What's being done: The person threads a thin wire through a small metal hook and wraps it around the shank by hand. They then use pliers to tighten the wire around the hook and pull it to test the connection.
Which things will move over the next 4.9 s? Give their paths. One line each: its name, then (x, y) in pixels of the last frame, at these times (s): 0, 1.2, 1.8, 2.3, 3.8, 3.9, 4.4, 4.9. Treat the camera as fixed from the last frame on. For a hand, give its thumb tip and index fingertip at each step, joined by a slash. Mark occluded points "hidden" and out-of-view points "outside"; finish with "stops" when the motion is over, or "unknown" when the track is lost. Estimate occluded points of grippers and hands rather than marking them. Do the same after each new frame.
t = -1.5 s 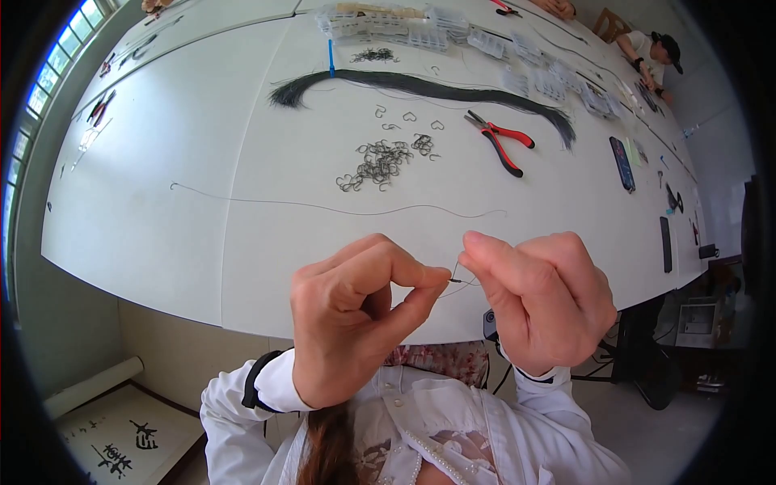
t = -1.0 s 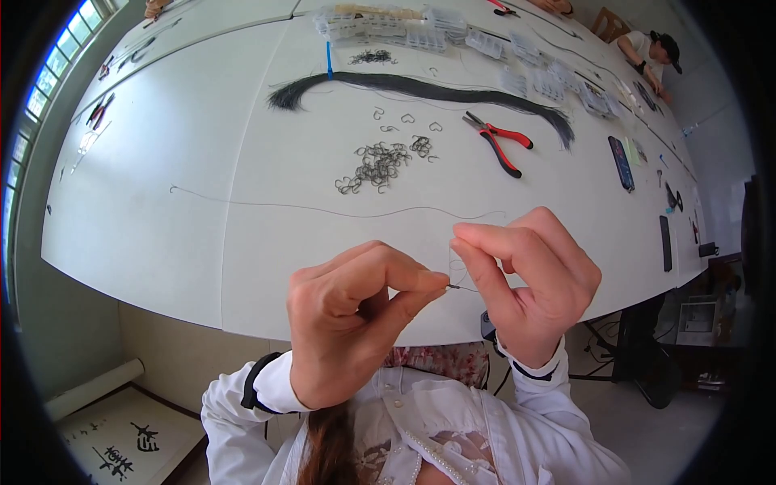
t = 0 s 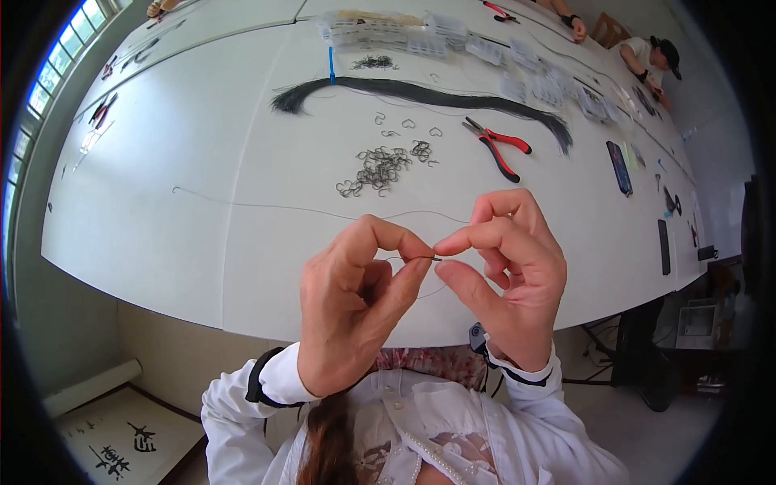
small metal fishing hook: (435, 258) (439, 247) (447, 269) (453, 288) (438, 259) (442, 259) (448, 269) (435, 243)
thin dark wire strand: (427, 295) (453, 256) (447, 286) (445, 304) (398, 267) (434, 283) (433, 308) (415, 303)
left hand: (413, 263)/(408, 257) (420, 247)/(421, 250) (412, 273)/(418, 276) (419, 290)/(420, 291) (411, 264)/(410, 261) (418, 266)/(418, 264) (431, 273)/(431, 278) (422, 247)/(419, 252)
right hand: (442, 272)/(449, 243) (447, 280)/(453, 270) (472, 320)/(461, 279) (473, 280)/(474, 254) (451, 267)/(452, 252) (455, 263)/(458, 253) (462, 269)/(468, 259) (432, 281)/(445, 260)

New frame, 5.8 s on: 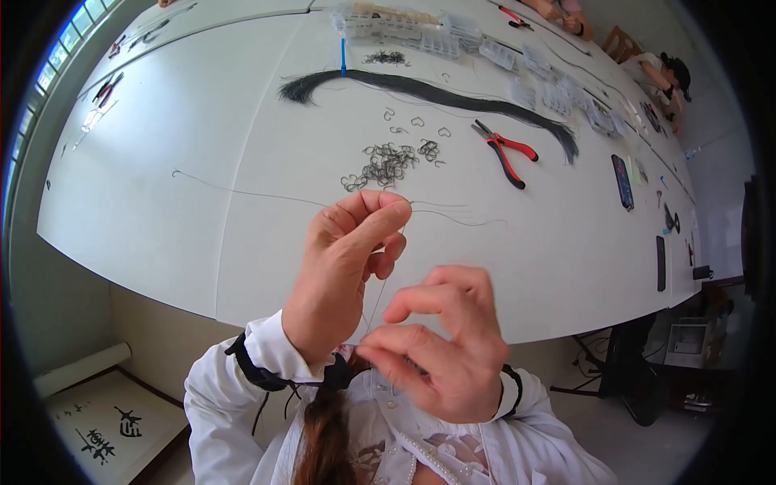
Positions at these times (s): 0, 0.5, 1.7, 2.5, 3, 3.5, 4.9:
small metal fishing hook: (410, 204) (379, 152) (478, 113) (453, 101) (452, 104) (450, 109) (476, 170)
thin dark wire strand: (380, 295) (350, 273) (522, 123) (496, 109) (458, 135) (412, 166) hidden
left hand: (401, 207)/(400, 212) (367, 143)/(376, 153) (455, 120)/(458, 108) (450, 108)/(439, 98) (444, 104)/(438, 101) (448, 121)/(436, 118) (477, 183)/(460, 168)
right hand: (373, 349)/(379, 338) (341, 440)/(323, 425) (493, 117)/(502, 111) (466, 109)/(475, 103) (470, 112)/(477, 106) (463, 120)/(465, 117) (495, 178)/(504, 171)

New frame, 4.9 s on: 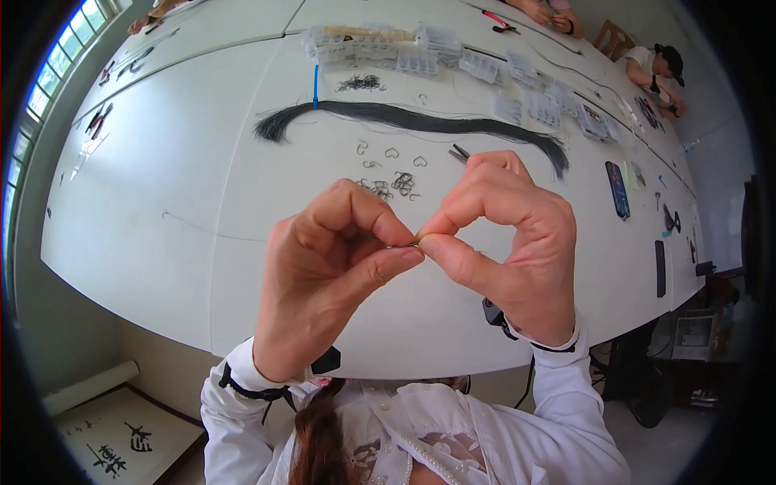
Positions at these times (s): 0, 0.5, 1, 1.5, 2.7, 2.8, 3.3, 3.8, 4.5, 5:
small metal fishing hook: (416, 244) (416, 251) (418, 256) (423, 273) (413, 263) (413, 264) (414, 264) (404, 266) (398, 274) (376, 244)
thin dark wire strand: hidden (471, 248) (471, 254) (470, 260) (470, 262) (470, 263) (472, 265) (443, 269) (404, 275) (348, 297)
red and black pliers: (462, 154) (462, 154) (462, 154) (462, 154) (462, 154) (462, 154) (462, 154) (462, 154) (462, 154) (484, 170)
left hand: (416, 258)/(396, 245) (399, 266)/(384, 255) (403, 271)/(384, 265) (399, 274)/(393, 276) (404, 274)/(383, 267) (404, 276)/(386, 268) (406, 274)/(390, 266) (381, 279)/(368, 274) (380, 284)/(369, 283) (360, 251)/(357, 252)
right hand: (440, 246)/(447, 242) (435, 256)/(439, 248) (442, 264)/(441, 256) (443, 275)/(449, 264) (432, 266)/(437, 261) (433, 267)/(437, 263) (432, 267)/(440, 262) (415, 274)/(429, 270) (416, 278)/(425, 269) (491, 201)/(502, 159)

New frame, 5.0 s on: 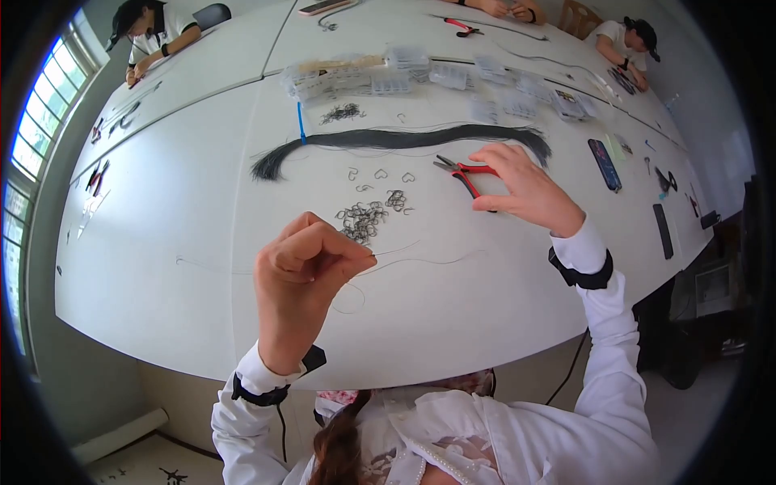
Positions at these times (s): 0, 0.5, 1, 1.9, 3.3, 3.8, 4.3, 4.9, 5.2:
small metal fishing hook: (373, 256) (369, 261) (367, 272) (367, 279) (290, 281) (273, 295) (260, 328) (393, 352) (410, 350)
thin dark wire strand: (356, 306) (358, 305) (394, 262) (390, 268) (429, 213) (435, 232) (381, 267) (386, 272) (396, 266)
red and black pliers: (464, 173) (470, 176) (484, 250) (478, 263) (616, 165) (643, 177) (627, 192) (471, 173) (468, 174)
left hand: (361, 265)/(358, 265) (358, 265)/(349, 265) (356, 278)/(344, 280) (362, 286)/(344, 290) (289, 284)/(276, 290) (271, 299)/(259, 303) (261, 330)/(249, 331) (390, 360)/(358, 320) (401, 357)/(369, 311)
right hand: (477, 201)/(480, 160) (486, 201)/(487, 182) (505, 254)/(514, 214) (505, 258)/(506, 236) (623, 169)/(625, 147) (647, 181)/(650, 162) (631, 195)/(632, 175) (483, 182)/(485, 161) (477, 186)/(476, 160)

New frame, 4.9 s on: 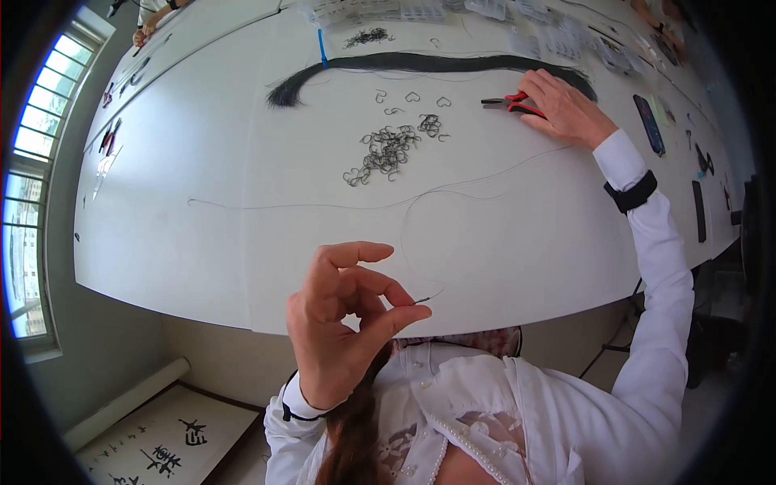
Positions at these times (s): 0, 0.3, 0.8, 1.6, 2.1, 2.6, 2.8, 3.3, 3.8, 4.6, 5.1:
small metal fishing hook: (422, 301) (442, 299) (443, 273) (451, 267) (450, 272) (447, 265) (448, 266) (447, 264) (447, 268) stops
left hand: (417, 310)/(381, 257) (431, 307)/(395, 247) (438, 276)/(392, 226) (441, 279)/(394, 225) (437, 278)/(382, 216) (430, 273)/(370, 216) (430, 275)/(370, 215) (426, 277)/(366, 215) (422, 282)/(362, 225) (430, 290)/(368, 228) (428, 288)/(364, 232)
right hand: (528, 116)/(530, 93) (520, 120)/(519, 91) (475, 259)/(467, 231) (474, 262)/(470, 252) (472, 266)/(468, 260) (467, 266)/(463, 243) (467, 270)/(461, 250) (464, 267)/(463, 253) (470, 270)/(469, 259) stops

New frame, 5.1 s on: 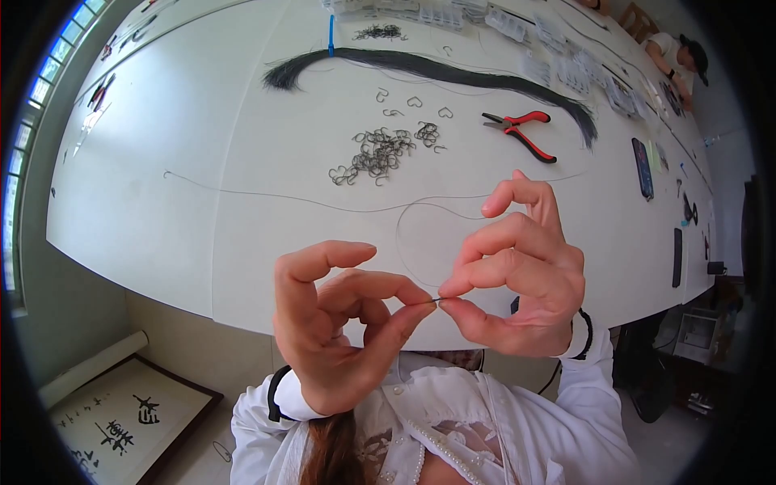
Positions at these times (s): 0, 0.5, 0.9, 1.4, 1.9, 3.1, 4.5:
small metal fishing hook: (436, 299) (438, 296) (438, 293) (435, 294) (433, 293) (422, 298) (416, 301)
right hand: (456, 294)/(466, 287) (458, 293)/(465, 286) (455, 293)/(462, 285) (452, 292)/(463, 288) (454, 289)/(462, 287) (446, 295)/(449, 286) (434, 307)/(445, 297)

